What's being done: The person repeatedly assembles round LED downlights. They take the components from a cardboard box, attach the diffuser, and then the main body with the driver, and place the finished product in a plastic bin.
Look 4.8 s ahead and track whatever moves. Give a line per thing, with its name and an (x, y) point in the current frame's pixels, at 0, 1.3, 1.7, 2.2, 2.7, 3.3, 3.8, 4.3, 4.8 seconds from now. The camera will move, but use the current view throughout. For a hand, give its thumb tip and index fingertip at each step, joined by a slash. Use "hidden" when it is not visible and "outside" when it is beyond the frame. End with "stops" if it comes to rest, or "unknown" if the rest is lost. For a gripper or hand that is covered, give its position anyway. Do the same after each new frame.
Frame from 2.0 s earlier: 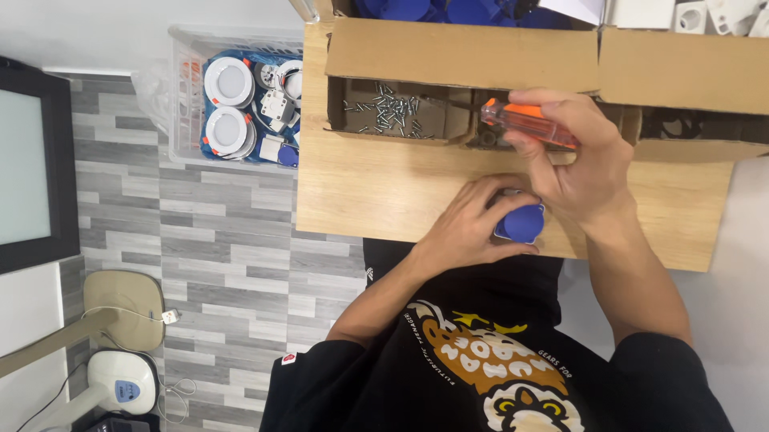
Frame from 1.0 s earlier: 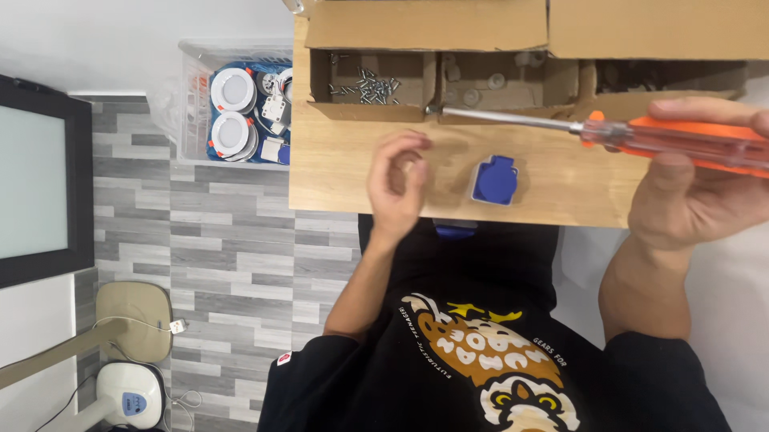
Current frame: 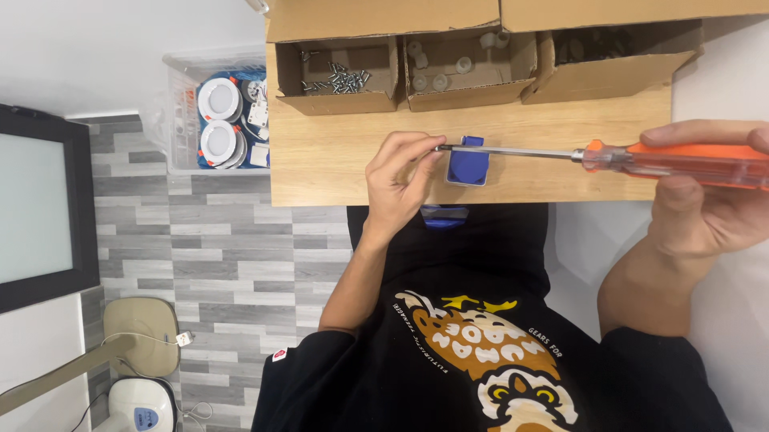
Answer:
orange-handled screwdriver: (619, 158) (583, 141) (561, 151) (552, 164) (551, 169) (547, 170) (544, 167) stops
small silver screw: (437, 148) (488, 169) stops
left hand: (438, 151)/(441, 139) (460, 190)/(487, 155) (463, 191)/(489, 156) stops
right hand: (683, 173)/(755, 127) (599, 140)/(675, 77) (583, 168)/(630, 99) (509, 175)/(604, 143) (583, 191)/(598, 140) (516, 196)/(571, 146) (526, 194)/(566, 147) (561, 180)/(572, 145) (508, 192)/(574, 133)

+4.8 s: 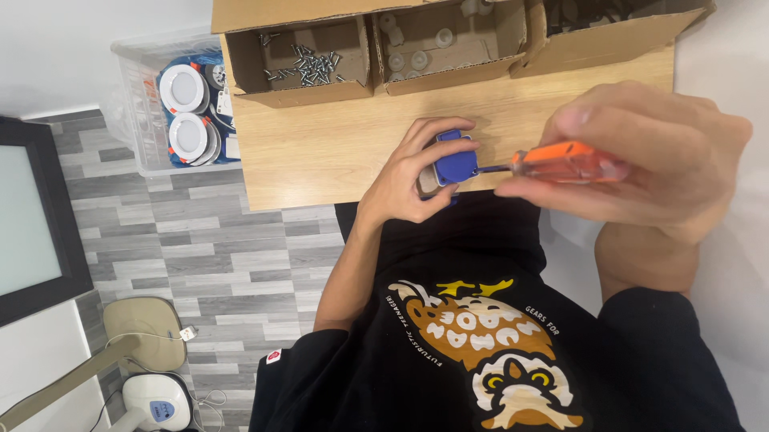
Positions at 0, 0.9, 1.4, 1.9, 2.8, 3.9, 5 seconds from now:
orange-handled screwdriver: (533, 163) (537, 168) (537, 170) (536, 163) (535, 170) (520, 153) (384, 37)
blue-capped socket: (455, 162) (456, 162) (457, 162) (456, 162) (456, 164) (454, 155) (441, 142)
left hand: (454, 183)/(477, 147) (454, 182)/(477, 146) (455, 182)/(478, 147) (453, 184)/(477, 147) (454, 184)/(478, 148) (461, 176)/(471, 137) (466, 167)/(452, 124)
right hand: (497, 192)/(569, 126) (501, 191)/(560, 138) (573, 180)/(554, 160) (488, 184)/(560, 129) (505, 185)/(545, 148) (505, 201)/(560, 125) (405, 61)/(436, 25)

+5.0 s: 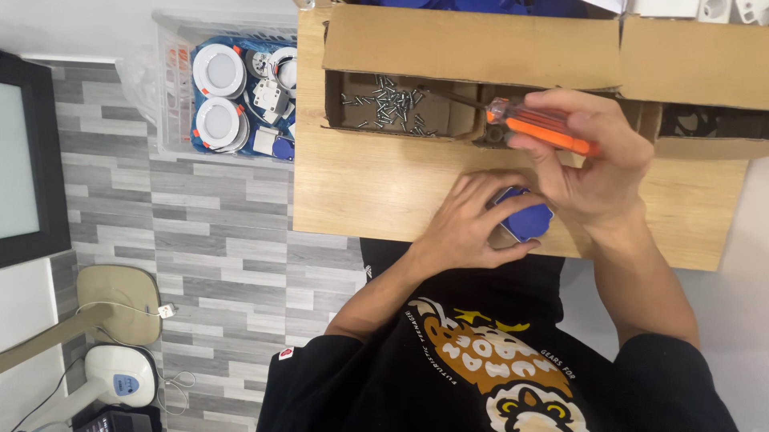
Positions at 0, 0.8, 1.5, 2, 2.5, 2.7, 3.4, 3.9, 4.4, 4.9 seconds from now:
orange-handled screwdriver: (507, 115) (587, 147) (682, 257) (682, 259) (691, 280) (698, 279) (709, 286) (679, 288) (655, 271) (659, 290)
blue-capped socket: (524, 216) (528, 223) (531, 226) (531, 226) (528, 231) (526, 228) (523, 244) stops
small silver screw: hidden (440, 106) (479, 207) (506, 225) (517, 260) (526, 254) (553, 248) (565, 257) (552, 251) (562, 257)
left hand: (540, 242)/(538, 200) (541, 260)/(537, 198) (483, 215)/(477, 193) (501, 226)/(508, 218) (526, 263)/(537, 247) (509, 255)/(536, 243) (527, 270)/(538, 223) (521, 266)/(547, 215) stops
right hand: (519, 140)/(576, 125) (619, 168)/(719, 166) (743, 281)/outside (741, 278)/outside outside/(742, 263) outside/(764, 266) outside/(755, 274) (702, 311)/(699, 252) (726, 261)/(672, 221) (755, 307)/(662, 267)

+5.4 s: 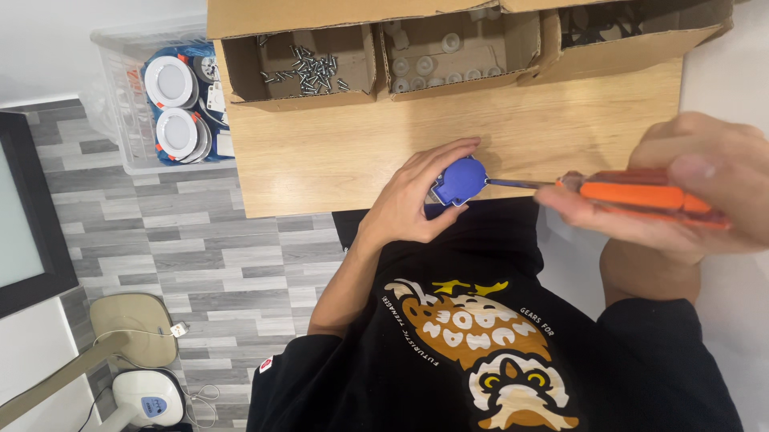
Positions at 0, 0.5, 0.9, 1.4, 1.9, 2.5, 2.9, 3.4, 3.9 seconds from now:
orange-handled screwdriver: (582, 188) (575, 193) (572, 197) (566, 207) stops
right hand: (609, 188)/(580, 168) (661, 177)/(582, 185) (540, 202)/(629, 193) (619, 242)/(571, 203) (535, 238)/(650, 200) (600, 236)/(582, 207) (517, 242)/(629, 199) (623, 214)/(566, 181) (538, 233)/(624, 180)

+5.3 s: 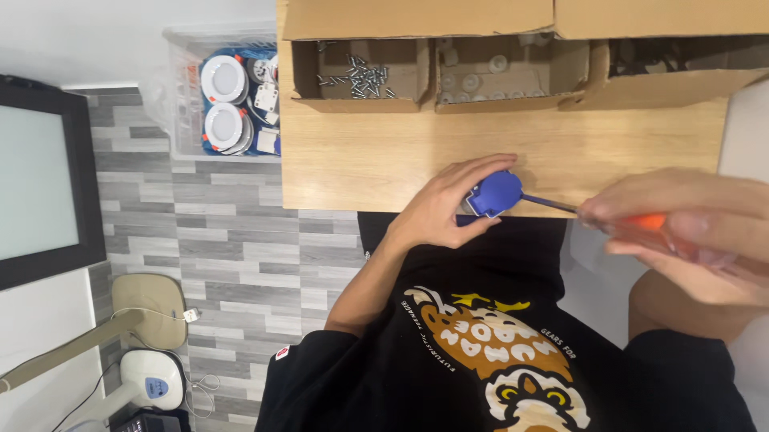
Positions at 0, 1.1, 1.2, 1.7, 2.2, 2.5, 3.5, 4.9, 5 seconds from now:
orange-handled screwdriver: (604, 220) (591, 207) (592, 204) (601, 205) (618, 123) (472, 50) (568, 91) (632, 211) (637, 210)
blue-capped socket: (495, 194) (491, 194) (491, 192) (489, 192) (486, 199) (481, 205) (483, 187) stops
small silver screw: hidden hidden hidden hidden hidden hidden (402, 70) (454, 179) (458, 183)
left hand: (500, 218)/(511, 163) (502, 223)/(503, 165) (502, 222)/(503, 164) (502, 219)/(500, 161) (507, 232)/(500, 174) (501, 241)/(498, 182) (492, 218)/(465, 144) (449, 175)/(458, 166) (452, 178)/(461, 169)
right hand: (672, 224)/(599, 215) (637, 199)/(614, 208) (593, 261)/(668, 183) (587, 236)/(695, 173) (659, 138)/(656, 93) (480, 69)/(519, 22) (609, 103)/(689, 73) (689, 235)/outside (695, 225)/outside

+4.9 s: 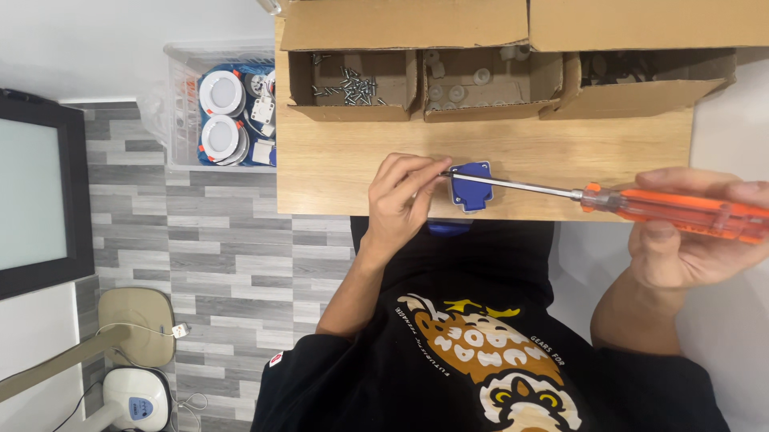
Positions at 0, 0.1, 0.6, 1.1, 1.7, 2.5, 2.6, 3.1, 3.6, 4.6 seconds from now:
orange-handled screwdriver: (609, 200) (613, 198) (637, 198) (600, 184) (573, 179) (570, 197) (569, 189) (573, 193) (568, 197) (574, 194)
blue-capped socket: (471, 186) (471, 186) (469, 185) (470, 188) (470, 190) (471, 190) (471, 190) (470, 190) (471, 190) (491, 185)
small silver screw: (443, 174) (447, 177) (492, 197) (492, 186) (493, 185) (492, 191) (495, 185) (494, 186) (495, 188) (520, 189)
left hand: (438, 171)/(447, 161) (442, 174)/(450, 165) (491, 224)/(483, 164) (483, 212)/(487, 168) (478, 212)/(485, 169) (480, 211)/(487, 168) (480, 213)/(487, 168) (480, 212)/(487, 169) (480, 211)/(486, 168) (491, 205)/(516, 166)
right hand: (661, 220)/(740, 191) (666, 210)/(751, 179) (684, 205)/(675, 173) (628, 200)/(739, 153) (562, 204)/(667, 133) (608, 245)/(571, 187) (562, 212)/(639, 158) (594, 220)/(629, 176) (547, 226)/(616, 170) (543, 210)/(611, 160)

